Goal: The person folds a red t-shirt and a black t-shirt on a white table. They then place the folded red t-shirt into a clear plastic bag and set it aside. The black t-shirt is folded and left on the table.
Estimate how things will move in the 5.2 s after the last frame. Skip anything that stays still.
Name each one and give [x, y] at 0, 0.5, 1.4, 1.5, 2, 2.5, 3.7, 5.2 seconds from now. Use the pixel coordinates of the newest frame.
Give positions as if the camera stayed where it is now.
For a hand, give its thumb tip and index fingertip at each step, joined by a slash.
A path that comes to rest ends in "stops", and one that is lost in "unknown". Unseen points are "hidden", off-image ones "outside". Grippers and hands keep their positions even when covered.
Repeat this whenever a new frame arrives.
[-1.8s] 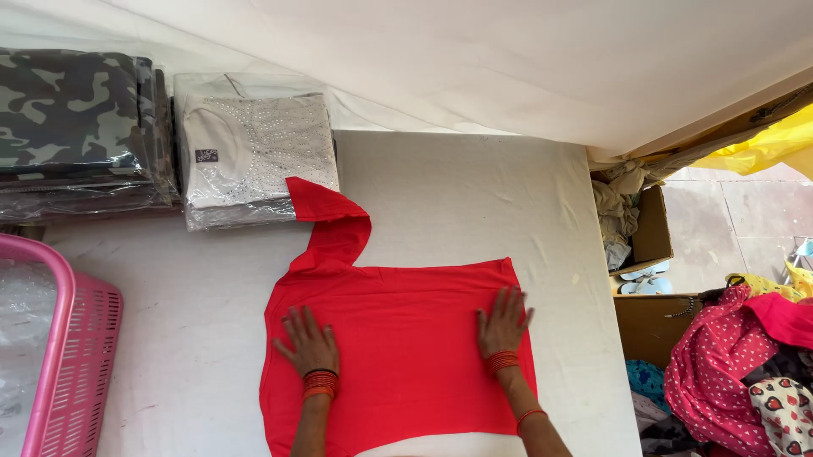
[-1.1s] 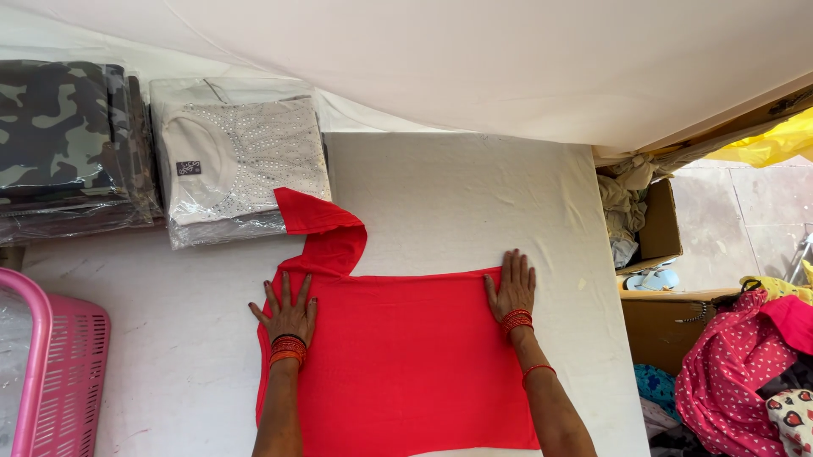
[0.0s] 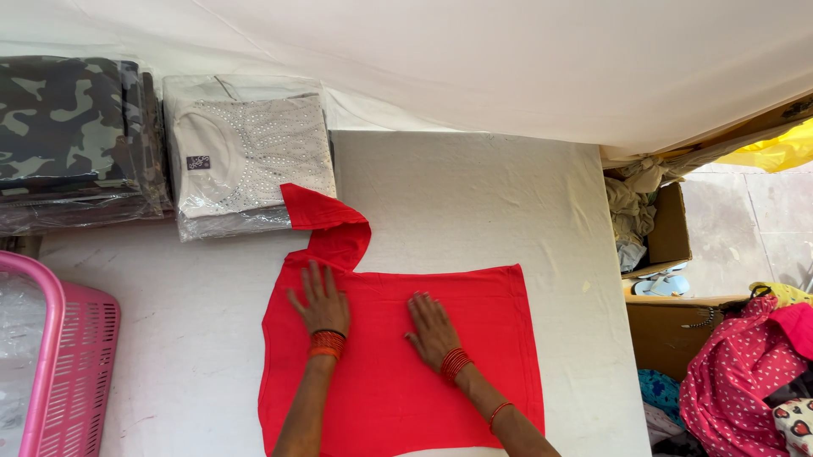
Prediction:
left hand: [346, 290]/[330, 262] [375, 300]/[371, 272] [285, 417]/[269, 390] [287, 415]/[269, 390] [350, 422]/[332, 391] [269, 421]/[236, 409] outside/[379, 437] [453, 445]/[456, 443]
right hand: [404, 332]/[410, 298] [502, 278]/[519, 253] [515, 390]/[542, 366] [518, 390]/[549, 370] [440, 416]/[454, 380] [525, 419]/[556, 398] [533, 429]/[544, 443] outside/[487, 443]

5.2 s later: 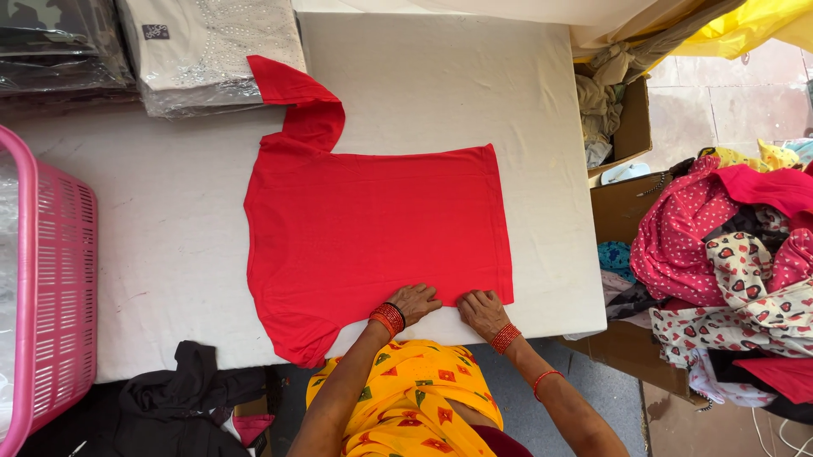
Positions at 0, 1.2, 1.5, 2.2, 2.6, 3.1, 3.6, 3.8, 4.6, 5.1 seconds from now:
red long-sleeved t-shirt: [375, 232] [376, 234] [375, 234] [368, 231] [382, 230] [377, 227] [370, 228] [362, 218] [374, 212] [368, 212]
left hand: [429, 307]/[432, 306] [435, 328]/[457, 308] [435, 328]/[457, 308] [259, 348]/[233, 345] [299, 358]/[281, 346] [312, 380]/[296, 366] [213, 373]/[211, 351] [190, 229]/[188, 217] [263, 269]/[255, 264] [256, 276]/[255, 279]
right hand: [461, 311]/[459, 299] [463, 310]/[450, 274] [482, 312]/[472, 282] [419, 315]/[421, 278] [494, 307]/[506, 280] [500, 298]/[492, 283] [503, 278]/[503, 274] [495, 239]/[497, 239] [492, 243]/[510, 230] [491, 245]/[500, 255]

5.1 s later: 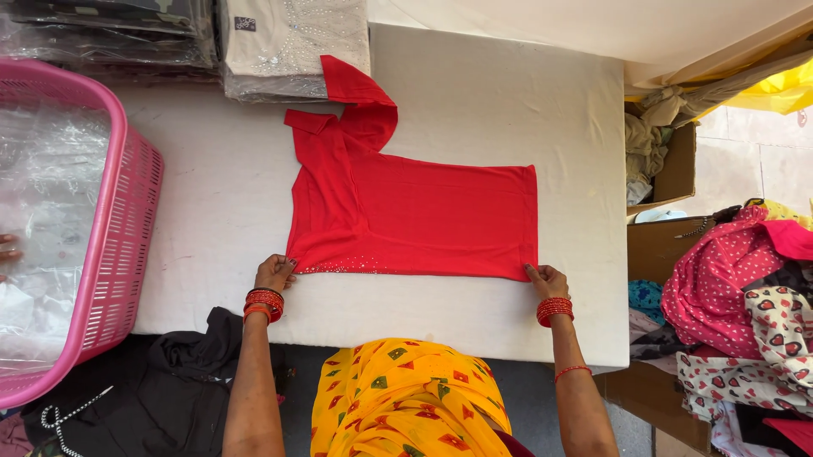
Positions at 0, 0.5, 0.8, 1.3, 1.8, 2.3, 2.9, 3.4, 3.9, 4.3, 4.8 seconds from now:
left hand: [294, 261]/[293, 264] [293, 270]/[290, 270] [325, 266]/[326, 251] [362, 281]/[372, 275] [388, 279]/[389, 271] [394, 292]/[395, 262] [320, 277]/[307, 255] [320, 258]/[317, 255] [327, 266]/[322, 260] [328, 264]/[322, 259] [317, 254]/[311, 250]
right hand: [525, 265]/[532, 277] [527, 272]/[536, 281] [499, 274]/[511, 259] [464, 285]/[453, 275] [444, 297]/[441, 275] [503, 267]/[526, 245] [463, 273]/[483, 246] [394, 210]/[389, 206] [296, 141]/[304, 123] [302, 132]/[293, 128] [470, 237]/[459, 233]

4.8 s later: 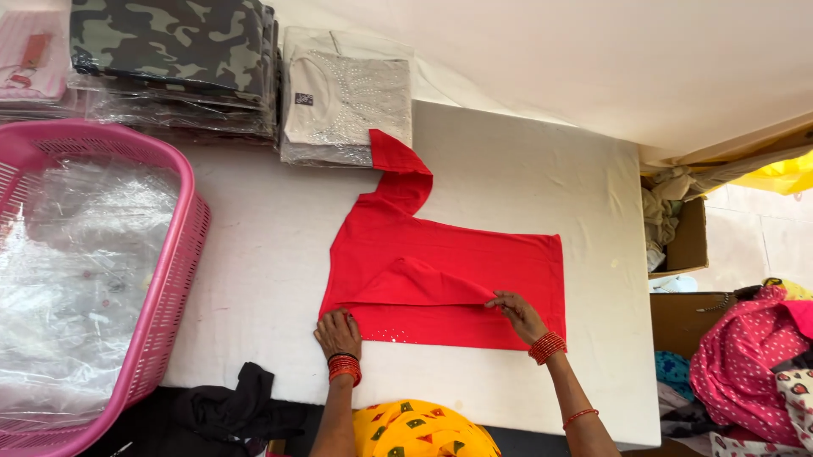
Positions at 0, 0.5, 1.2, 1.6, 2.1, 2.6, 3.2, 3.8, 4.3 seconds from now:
left hand: [350, 316]/[345, 312] [354, 307]/[358, 310] [352, 306]/[352, 308] [353, 304]/[354, 307] [361, 323]/[354, 321] [349, 317]/[343, 320] [377, 311]/[370, 298] [401, 297]/[401, 274] [390, 298]/[382, 278]
right hand: [502, 306]/[491, 302] [489, 308]/[496, 288] [490, 278]/[492, 253] [503, 250]/[502, 242] [520, 324]/[520, 320] [522, 348]/[524, 344] [498, 341]/[503, 320] [506, 322]/[523, 300] [501, 314]/[519, 292]

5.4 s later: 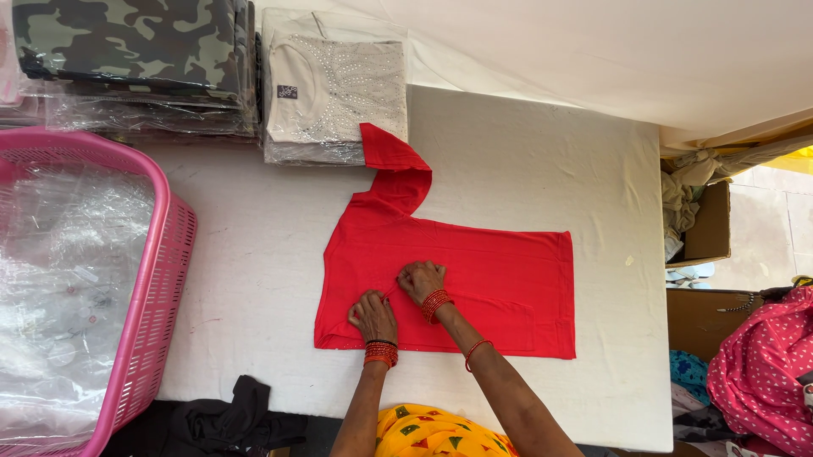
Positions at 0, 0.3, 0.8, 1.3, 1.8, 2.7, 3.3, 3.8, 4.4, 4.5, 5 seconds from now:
red long-sleeved t-shirt: [443, 286] [441, 283] [439, 283] [437, 284] [436, 283] [448, 286] [441, 285] [437, 297] stops
left hand: [384, 299]/[380, 295] [413, 314]/[413, 293] [364, 296]/[362, 273] [424, 319]/[422, 289] [386, 312]/[386, 287] [342, 227]/[334, 204] [338, 229]/[336, 224] [324, 254]/[327, 250] [312, 270]/[326, 257] [308, 263]/[325, 251] [322, 256]/[332, 245]
right hand: [398, 282]/[404, 282] [420, 313]/[423, 290] [521, 323]/[542, 301] [429, 336]/[441, 305] [522, 321]/[542, 297] [552, 238]/[551, 216] [553, 250]/[557, 241] [558, 278]/[559, 274] [566, 297]/[555, 279] [561, 296]/[552, 275] [479, 277]/[484, 250]

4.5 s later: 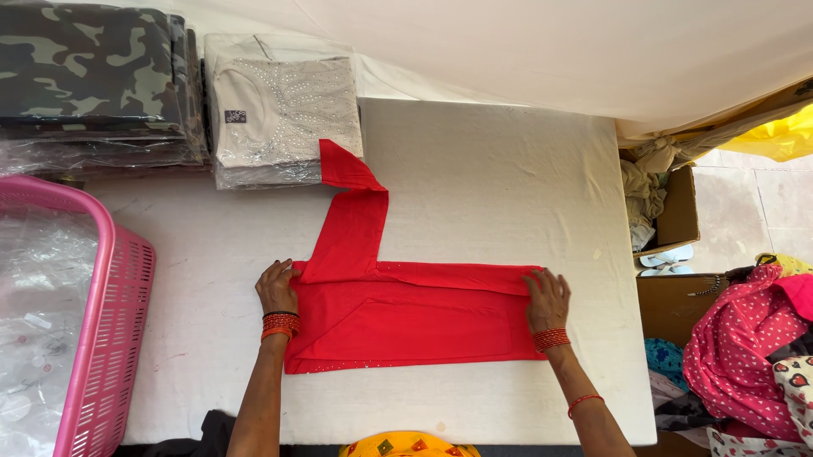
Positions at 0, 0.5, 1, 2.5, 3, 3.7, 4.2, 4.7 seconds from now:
left hand: [284, 288]/[300, 274] [297, 279]/[307, 267] [299, 267]/[302, 263] [407, 306]/[422, 281] [415, 301]/[419, 280] [391, 290]/[399, 283] [397, 294]/[398, 282] [316, 286]/[307, 267]
right hand: [539, 299]/[528, 278] [457, 287]/[460, 259] [533, 271]/[546, 269] [451, 275]/[454, 251] [510, 279]/[529, 256] [493, 283]/[500, 256] [509, 281]/[526, 261] [396, 247]/[397, 216]

